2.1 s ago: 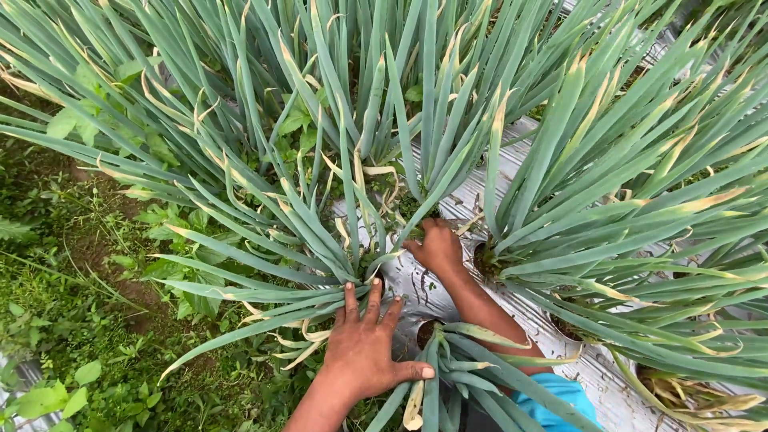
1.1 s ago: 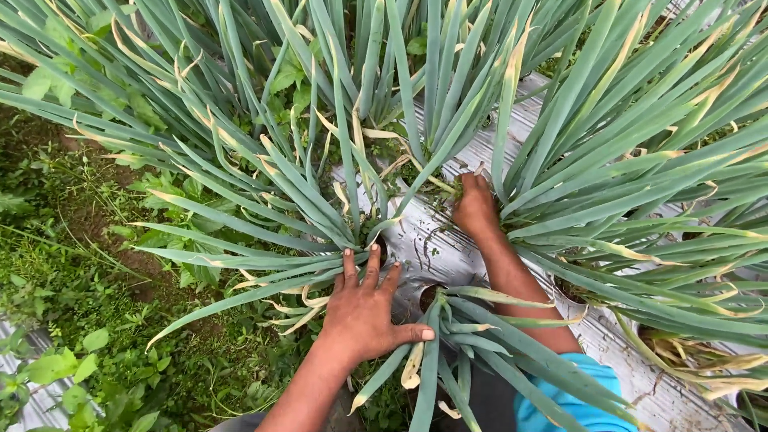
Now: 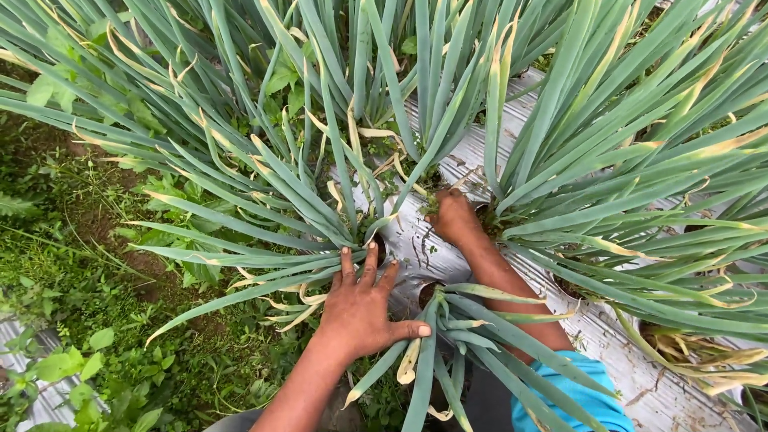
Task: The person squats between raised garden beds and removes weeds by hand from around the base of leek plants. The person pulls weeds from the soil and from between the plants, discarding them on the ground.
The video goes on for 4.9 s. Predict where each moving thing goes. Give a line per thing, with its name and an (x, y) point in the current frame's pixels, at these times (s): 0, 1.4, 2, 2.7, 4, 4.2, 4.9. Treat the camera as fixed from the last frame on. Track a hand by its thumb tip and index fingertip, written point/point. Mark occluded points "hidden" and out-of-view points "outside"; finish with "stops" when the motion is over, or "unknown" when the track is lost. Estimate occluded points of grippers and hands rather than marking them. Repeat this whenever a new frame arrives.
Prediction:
small clump of green weeds: (430, 206) (423, 186) (410, 187) hidden hidden hidden (399, 256)
left hand: (431, 329)/(397, 262) (427, 326)/(390, 251) stops
right hand: (434, 224)/(435, 199) (418, 197)/(432, 181) (412, 201)/(410, 205) (420, 195)/(385, 158) (392, 183)/(391, 143) (402, 175)/(393, 133) (405, 249)/(404, 254)

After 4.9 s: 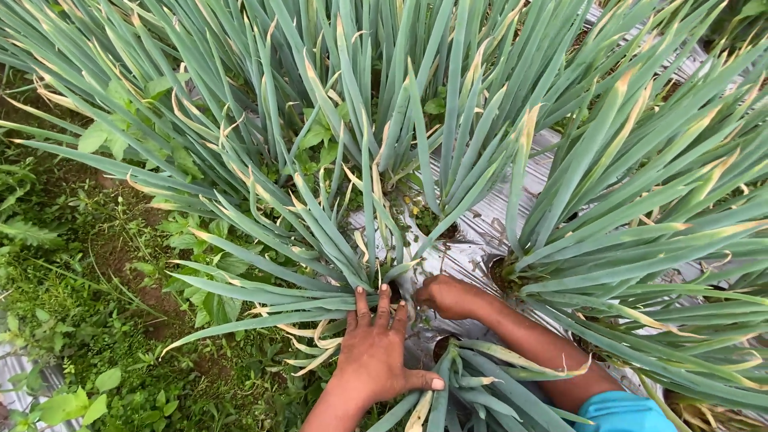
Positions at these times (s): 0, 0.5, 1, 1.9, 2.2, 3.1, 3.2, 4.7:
left hand: (445, 382)/(403, 304) (447, 379)/(404, 300) (446, 384)/(405, 305) (446, 389)/(405, 310) (447, 390)/(406, 312) (458, 393)/(404, 319) (458, 392)/(405, 319) (330, 404)/(335, 387)
right hand: (420, 299)/(418, 304) (434, 236)/(431, 225) (425, 278)/(428, 264) (434, 274)/(420, 266) (451, 287)/(429, 282) (446, 285)/(437, 284) (453, 291)/(447, 291) (364, 374)/(368, 338)

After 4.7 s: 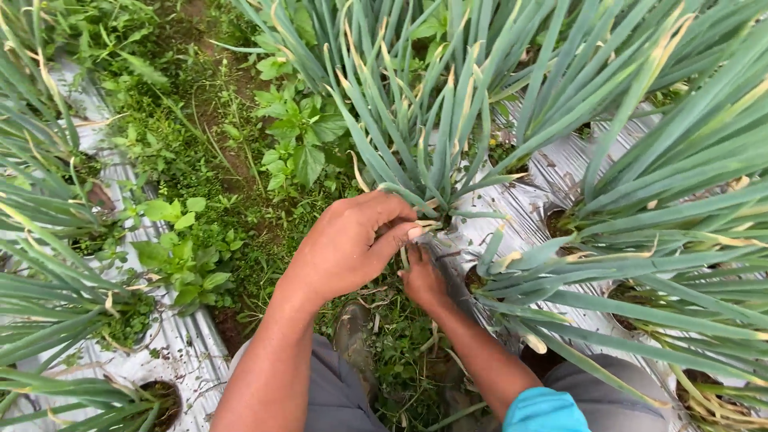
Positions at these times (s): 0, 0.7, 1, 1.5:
left hand: (415, 229)/(419, 221) (391, 258)/(368, 233) (395, 259)/(374, 234) (401, 260)/(376, 241)
right hand: (400, 275)/(412, 247) (377, 300)/(373, 280) (398, 320)/(403, 300) (430, 344)/(421, 321)

